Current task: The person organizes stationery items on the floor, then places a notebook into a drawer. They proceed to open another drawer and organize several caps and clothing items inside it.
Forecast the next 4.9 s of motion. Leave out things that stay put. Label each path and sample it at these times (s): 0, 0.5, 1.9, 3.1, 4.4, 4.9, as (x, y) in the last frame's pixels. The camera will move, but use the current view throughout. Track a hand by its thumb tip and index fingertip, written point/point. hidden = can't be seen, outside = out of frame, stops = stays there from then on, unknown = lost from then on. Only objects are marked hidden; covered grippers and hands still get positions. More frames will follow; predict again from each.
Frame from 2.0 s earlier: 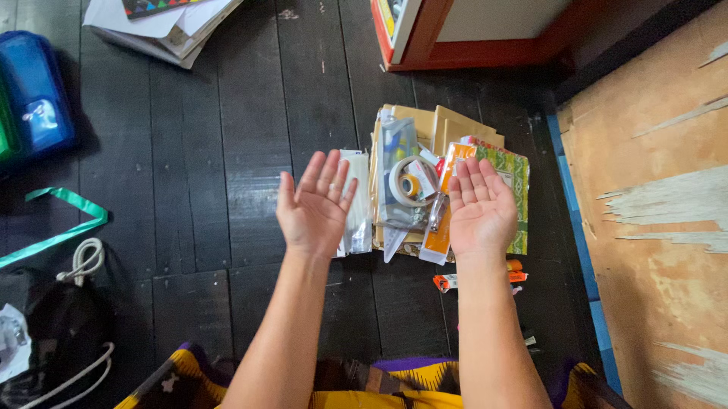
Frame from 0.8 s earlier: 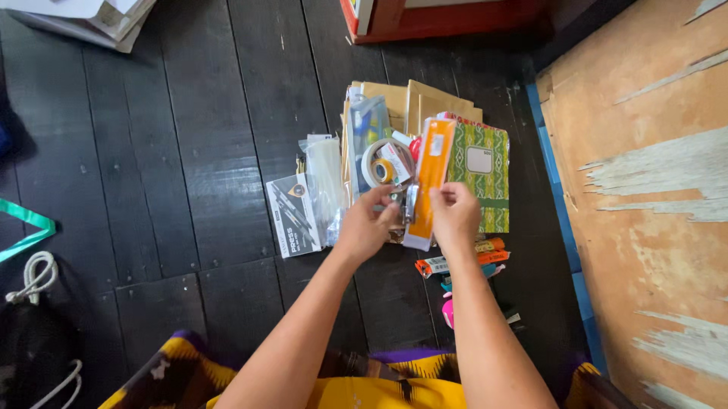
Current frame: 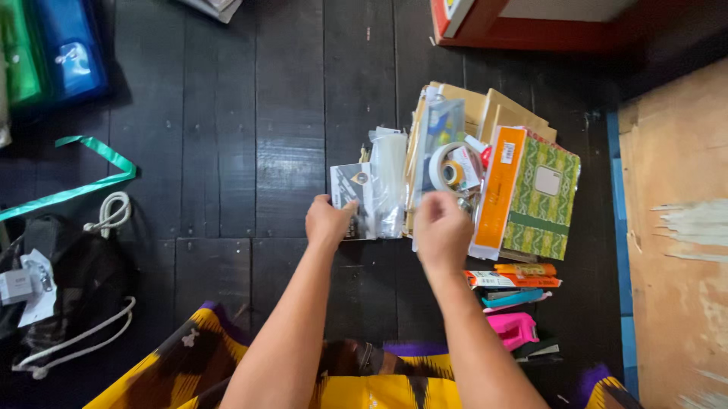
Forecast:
black and white pen box: (353, 199) (326, 185) (336, 192) stops
green patterned notebook: (543, 199) (543, 199) (534, 204) (577, 178) (251, 148) (273, 160)
clear bag of white sticks: (388, 182) (388, 182) (388, 182) (388, 182) (383, 162) (391, 161)
left hand: (355, 202)/(328, 198) (341, 197)/(319, 194) (481, 286)/(507, 236) (504, 272)/(509, 228) (234, 150)/(237, 140) (258, 166)/(240, 156)
right hand: (428, 196)/(428, 199) (338, 232)/(347, 232) (493, 234)/(520, 202) (560, 230)/(568, 188) (365, 206)/(368, 201) (427, 197)/(426, 204)

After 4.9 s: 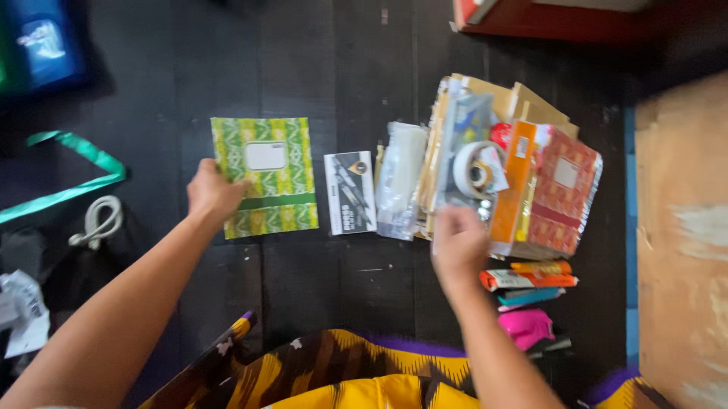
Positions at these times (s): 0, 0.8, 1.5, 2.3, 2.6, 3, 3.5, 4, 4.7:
black and white pen box: (350, 192) (350, 192) (350, 192) (350, 192) (350, 192) (350, 192) (338, 206) (316, 200) (360, 225)
green patterned notebook: (265, 176) (249, 197) stops
small staple box: (494, 168) (494, 168) (494, 168) (495, 187) (500, 191) (501, 207) stops
clear bag of white sticks: (402, 180) (402, 180) (402, 180) (398, 193) (392, 192) (386, 193) (396, 199) (393, 199) (406, 214)
left hand: (248, 183)/(225, 173) (441, 263)/(441, 244) (470, 289)/(461, 272) (409, 228)/(411, 228) (408, 228)/(412, 225) (386, 224)/(388, 220) (351, 223)/(307, 206) (332, 221)/(285, 190) (326, 188)/(352, 196)
right hand: (449, 207)/(447, 214) (536, 267)/(567, 273) (533, 290)/(570, 282) (475, 188)/(491, 178) (478, 193)/(487, 182) (491, 190)/(500, 180) (389, 244)/(392, 237) (384, 244)/(389, 236) (364, 237)/(376, 209)

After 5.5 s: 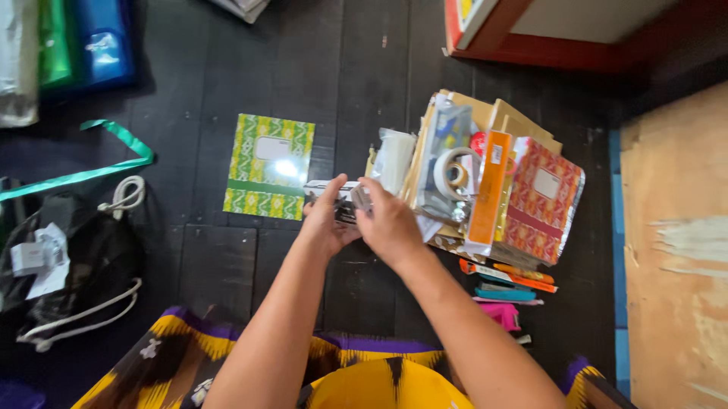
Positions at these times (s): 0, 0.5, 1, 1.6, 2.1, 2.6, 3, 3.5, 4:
black and white pen box: (339, 200) (350, 210) (327, 196) (326, 192) (335, 199) stops
small staple box: (470, 173) (470, 173) (472, 174) (474, 176) (486, 180) (508, 178) (506, 188) (465, 170) (444, 171)
nested tape rolls: (456, 174) (456, 174) (456, 174) (456, 174) (465, 178) (468, 178) (449, 176) (427, 185) (401, 217)
left hand: (342, 177)/(332, 194) (339, 181)/(357, 200) (342, 182)/(286, 168) (343, 188)/(302, 160) (462, 171)/(439, 158) (447, 175)/(439, 160) (433, 171)/(418, 168) (415, 184)/(409, 188) (389, 213)/(385, 214)
right hand: (357, 210)/(361, 176) (366, 203)/(360, 177) (453, 155)/(452, 147) (463, 187)/(479, 174) (482, 188)/(487, 178) (512, 183)/(511, 185) (510, 190)/(508, 190) (449, 186)/(456, 179) (443, 187)/(437, 180)

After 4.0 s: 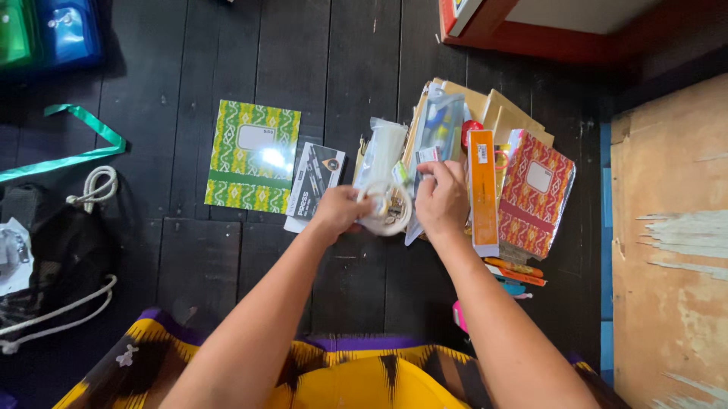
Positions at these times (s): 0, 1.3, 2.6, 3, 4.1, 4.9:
black and white pen box: (315, 184) (315, 184) (314, 173) (318, 163) (326, 186) (319, 183)
small staple box: (428, 159) hidden (420, 256) stops
nested tape rolls: (384, 208) (350, 249) stops
clear bag of white sticks: (381, 151) (358, 122) (359, 114) stops
silver gel pen: hidden hidden (391, 189) (367, 166) hidden (359, 183)
left hand: (374, 205)/(369, 206) (339, 157)/(336, 169) (313, 170)/(322, 173) (324, 161)/(324, 164) (337, 191)/(339, 158) (316, 174)/(320, 174)
right hand: (428, 177)/(421, 170) (390, 211)/(388, 200) (399, 161)/(396, 149) (355, 165)/(364, 159) (357, 177)/(352, 157) (370, 197)/(372, 185)

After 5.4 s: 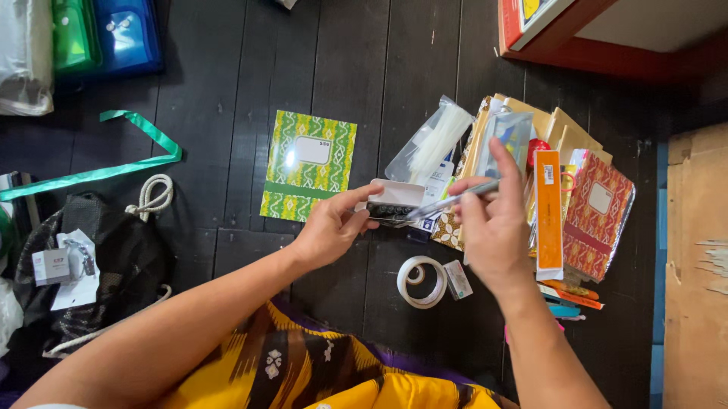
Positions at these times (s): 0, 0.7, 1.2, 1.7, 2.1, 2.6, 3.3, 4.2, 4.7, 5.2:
orange and white ruler pack: (548, 212) (548, 212) (548, 212) (548, 212) (548, 212) (548, 212) (560, 213) (581, 221) (604, 215) (421, 160)
black and white pen box: (392, 202) (392, 202) (393, 209) (396, 213) (407, 219) (418, 193) (457, 209) (457, 197) stops
silver gel pen: (453, 200) (402, 213) (385, 208) hidden hidden hidden hidden hidden hidden hidden
translucent pencil pouch: (506, 145) (506, 145) (506, 145) (506, 145) (506, 145) (506, 145) (506, 145) (550, 194) (457, 140) (387, 111)
left hand: (367, 212)/(381, 188) (371, 211)/(384, 186) (370, 212)/(383, 188) (371, 218)/(382, 192) (368, 214)/(361, 202) (339, 167)/(343, 166) (374, 186)/(365, 168) (462, 201)/(453, 195) (402, 143)/(402, 144) (347, 138)/(338, 115)
right hand: (469, 197)/(494, 150) (394, 218)/(404, 204) (388, 212)/(391, 201) (387, 221)/(388, 217) (413, 223)/(415, 211) (460, 238)/(461, 230) (540, 252)/(544, 228) (553, 258)/(550, 254) (567, 250)/(563, 238) (404, 182)/(410, 171)

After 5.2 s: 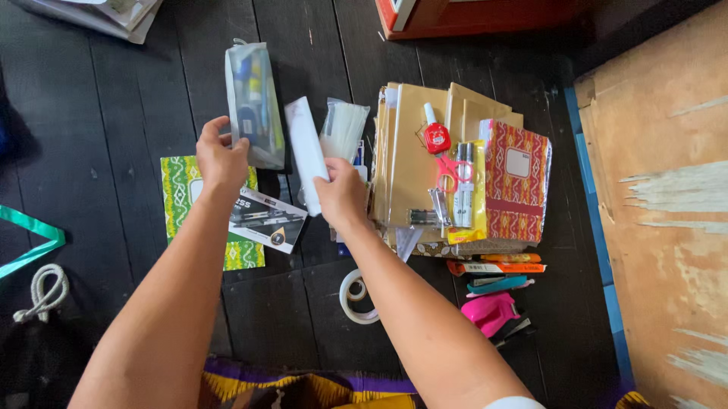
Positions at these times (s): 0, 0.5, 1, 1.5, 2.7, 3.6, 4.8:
orange and white ruler pack: (307, 153) (304, 116) stops
black and white pen box: (262, 219) (262, 219) (262, 219) (262, 219) (262, 219) (262, 219) (233, 209)
clear bag of white sticks: (342, 133) (342, 133) (346, 128) (328, 116) stops
translucent pencil pouch: (255, 106) (267, 89) stops
yellow marker pack: (466, 191) (464, 209) (476, 168) (477, 162) (469, 165) stops
pink pencil: hidden hidden hidden (511, 279) (511, 279) (502, 260) (293, 209)
left hand: (244, 142)/(227, 119) (330, 152)/(321, 128) (354, 175)/(351, 145) (381, 204)/(385, 164) (354, 147)/(333, 164) (366, 170)/(353, 171) (218, 177)/(204, 167)
right hand: (317, 177)/(324, 162) (444, 175)/(458, 140) (462, 169)/(471, 148) (466, 201)/(471, 184) (501, 251)/(501, 239) (511, 261)/(517, 245) (392, 191)/(389, 190)

